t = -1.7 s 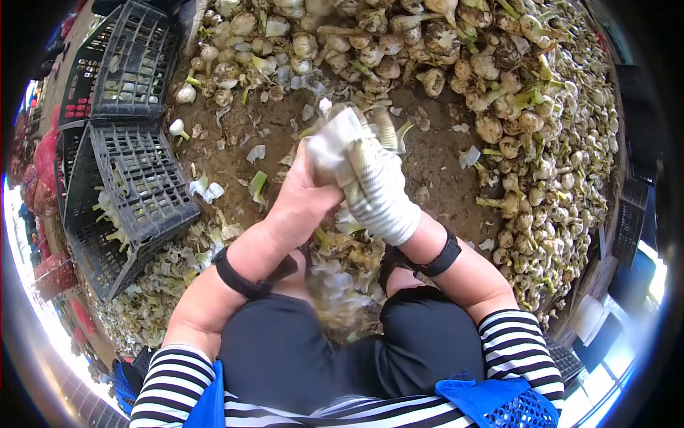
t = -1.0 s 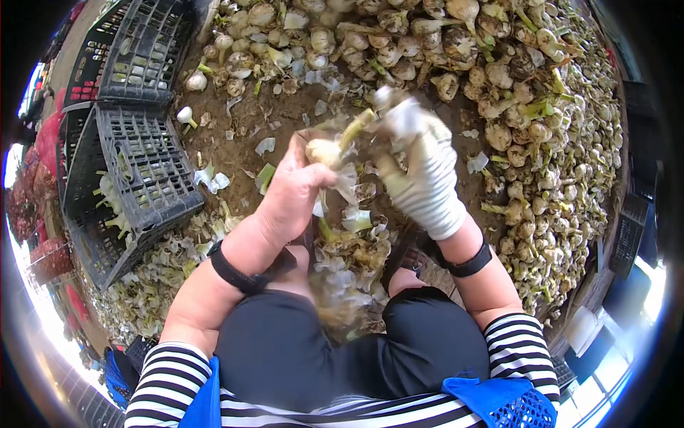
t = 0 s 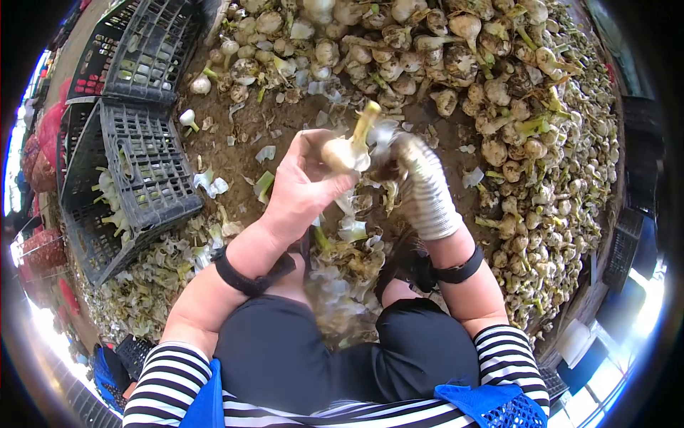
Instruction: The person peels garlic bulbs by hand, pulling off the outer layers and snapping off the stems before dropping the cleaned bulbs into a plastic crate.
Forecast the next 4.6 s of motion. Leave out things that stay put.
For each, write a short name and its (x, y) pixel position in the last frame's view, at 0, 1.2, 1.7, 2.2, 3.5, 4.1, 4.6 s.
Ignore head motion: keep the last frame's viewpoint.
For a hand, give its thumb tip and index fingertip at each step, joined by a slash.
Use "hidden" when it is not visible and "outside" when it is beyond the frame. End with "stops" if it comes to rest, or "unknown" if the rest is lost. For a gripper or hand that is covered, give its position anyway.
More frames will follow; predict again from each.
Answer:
small garlic bulb with green stem: (342, 155) (359, 158) (316, 137) (335, 146) (333, 148) (48, 141) hidden
left hand: (353, 174)/(338, 136) (342, 166)/(343, 144) (292, 136)/(306, 126) (312, 142)/(324, 140) (312, 146)/(310, 151) (125, 132)/(174, 82) (332, 151)/(337, 149)
right hand: (390, 142)/(384, 137) (378, 153)/(369, 142) (379, 151)/(379, 126) (347, 146)/(343, 137) (383, 139)/(380, 139) (438, 117)/(458, 93) (430, 109)/(451, 97)

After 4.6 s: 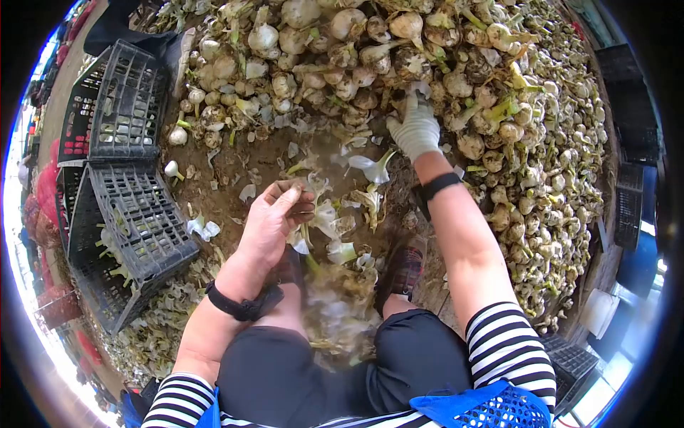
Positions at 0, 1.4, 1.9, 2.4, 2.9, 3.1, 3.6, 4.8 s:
large garlic bulb with long stem: hidden (301, 206) (305, 208) (297, 199) (296, 200) (296, 200) (284, 192) (324, 205)
left hand: (292, 186)/(299, 183) (324, 229)/(297, 177) (328, 229)/(303, 179) (320, 216)/(296, 173) (323, 220)/(294, 177) (323, 222)/(290, 175) (277, 196)/(286, 173) (313, 223)/(313, 210)
right hand: (393, 118)/(413, 101) (348, 163)/(355, 140) (332, 209)/(308, 175) (330, 199)/(313, 161) (319, 204)/(303, 167) (321, 201)/(301, 165) (324, 178)/(321, 143) (329, 167)/(338, 153)

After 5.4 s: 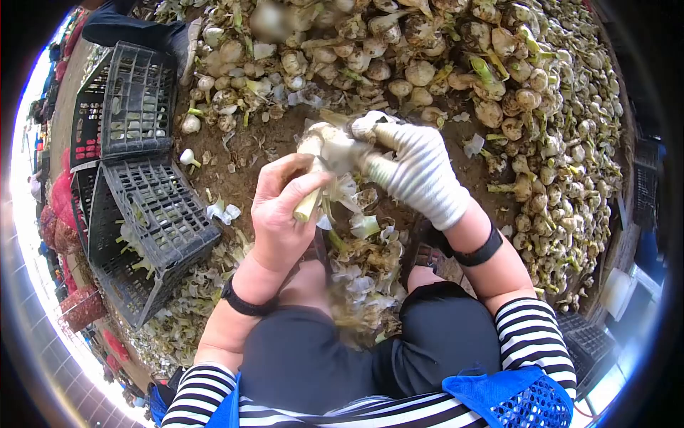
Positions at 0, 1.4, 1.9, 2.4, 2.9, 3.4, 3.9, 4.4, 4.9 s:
large garlic bulb with long stem: (326, 149) (365, 191) (373, 166) (360, 180) (354, 184) (368, 154) (354, 171) (336, 166) (362, 159)
left hand: (315, 190)/(327, 175) (340, 192)/(346, 175) (306, 163)/(304, 156) (329, 191)/(333, 171) (328, 200)/(333, 184) (307, 163)/(309, 157) (322, 193)/(327, 180) (308, 175)/(312, 170) (264, 142)/(251, 126)
right hand: (356, 156)/(358, 138) (381, 204)/(351, 165) (413, 165)/(361, 145) (390, 174)/(352, 161) (371, 186)/(345, 162) (402, 143)/(355, 126) (389, 150)/(349, 150) (374, 157)/(361, 155) (372, 184)/(355, 160)

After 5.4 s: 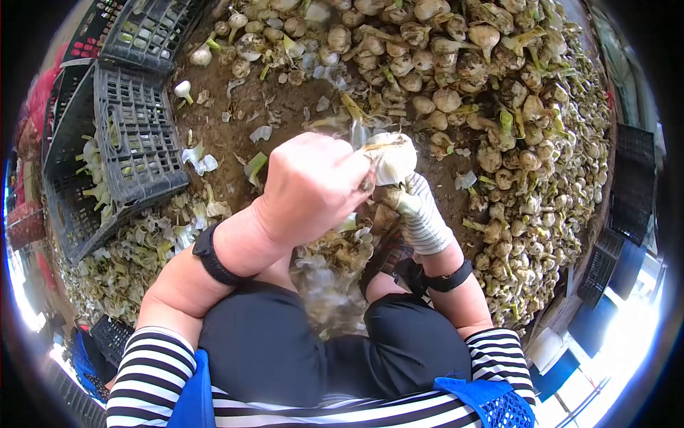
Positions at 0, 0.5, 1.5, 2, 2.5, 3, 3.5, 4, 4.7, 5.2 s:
large garlic bulb with long stem: (389, 158) (386, 178) hidden hidden hidden hidden hidden hidden hidden hidden
medium garlic bulb with pale stem: (441, 144) (441, 144) (443, 126) (356, 153) (364, 155) (364, 166) (358, 141) (381, 136) (360, 158) (328, 133)
left hand: (354, 180)/(361, 165) (337, 100)/(329, 92) outside (370, 181)/(362, 132) (375, 179)/(362, 132) (373, 186)/(374, 137) (367, 143)/(351, 121) (353, 120)/(364, 126) (347, 156)/(361, 127) (316, 116)/(339, 118)
right hand: (387, 191)/(372, 169) (385, 200)/(379, 159) (438, 154)/(445, 140) (423, 135)/(434, 114) (412, 148)/(431, 128) (375, 168)/(364, 138) (403, 137)/(411, 107) (406, 127)/(403, 114) (417, 141)/(426, 118) (390, 171)/(377, 183)

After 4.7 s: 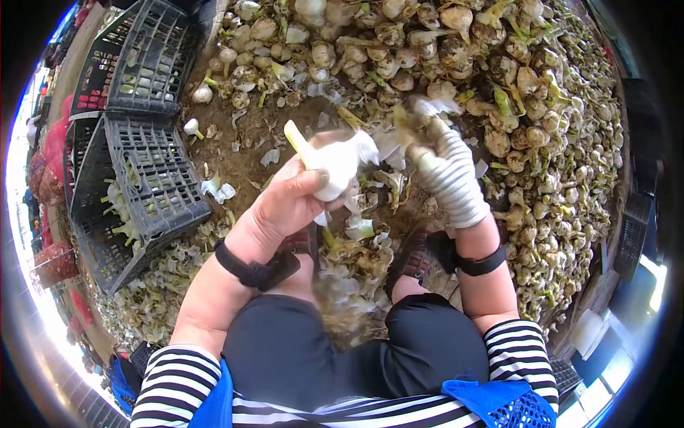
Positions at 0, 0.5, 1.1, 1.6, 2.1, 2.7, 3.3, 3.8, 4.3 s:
medium garlic bulb with pale stem: (333, 169) (315, 150) (298, 139) (309, 145) (95, 183) hidden hidden hidden hidden
small garlic bulb with green stem: hidden hidden hidden hidden hidden (468, 101) (360, 160) (358, 170) (349, 167)
left hand: (319, 170)/(342, 138) (303, 135)/(325, 133) (284, 130)/(303, 125) (290, 137)/(311, 133) (177, 127)/(201, 120) (356, 248)/(361, 233) (373, 183)/(365, 136) (365, 185)/(363, 152) (356, 162)/(357, 160)
right hand: (406, 140)/(412, 115) (374, 175)/(365, 188) (316, 232)/(312, 226) (337, 117)/(328, 115) (367, 122)/(379, 107) (434, 114)/(458, 106) (425, 146)/(430, 119) (391, 178)/(385, 149) (369, 169)/(355, 135)

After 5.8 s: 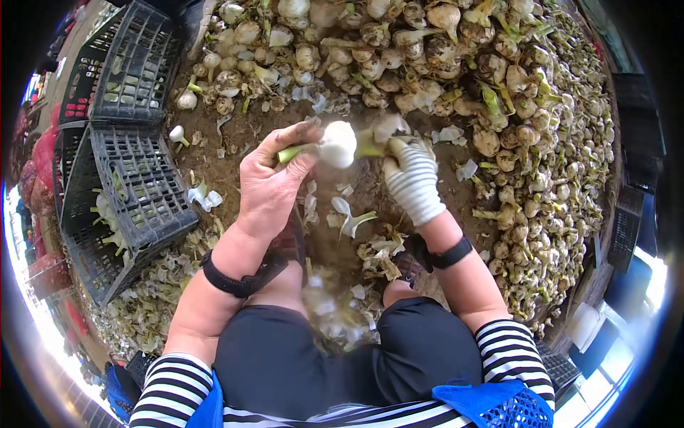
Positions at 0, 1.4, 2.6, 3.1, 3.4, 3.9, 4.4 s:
small garlic bulb with green stem: (338, 144) (337, 147) hidden (289, 125) (312, 136) (60, 191) hidden
left hand: (316, 152)/(315, 129) (324, 165)/(334, 141) (257, 136)/(239, 122) (285, 134)/(280, 104) (320, 153)/(323, 148) (86, 185)/(105, 142) (338, 147)/(344, 139)
right hand: (386, 147)/(389, 137) (353, 160)/(368, 158) (400, 117)/(409, 107) (409, 123)/(422, 101) (358, 142)/(375, 99) (386, 156)/(387, 142) (419, 112)/(421, 100)

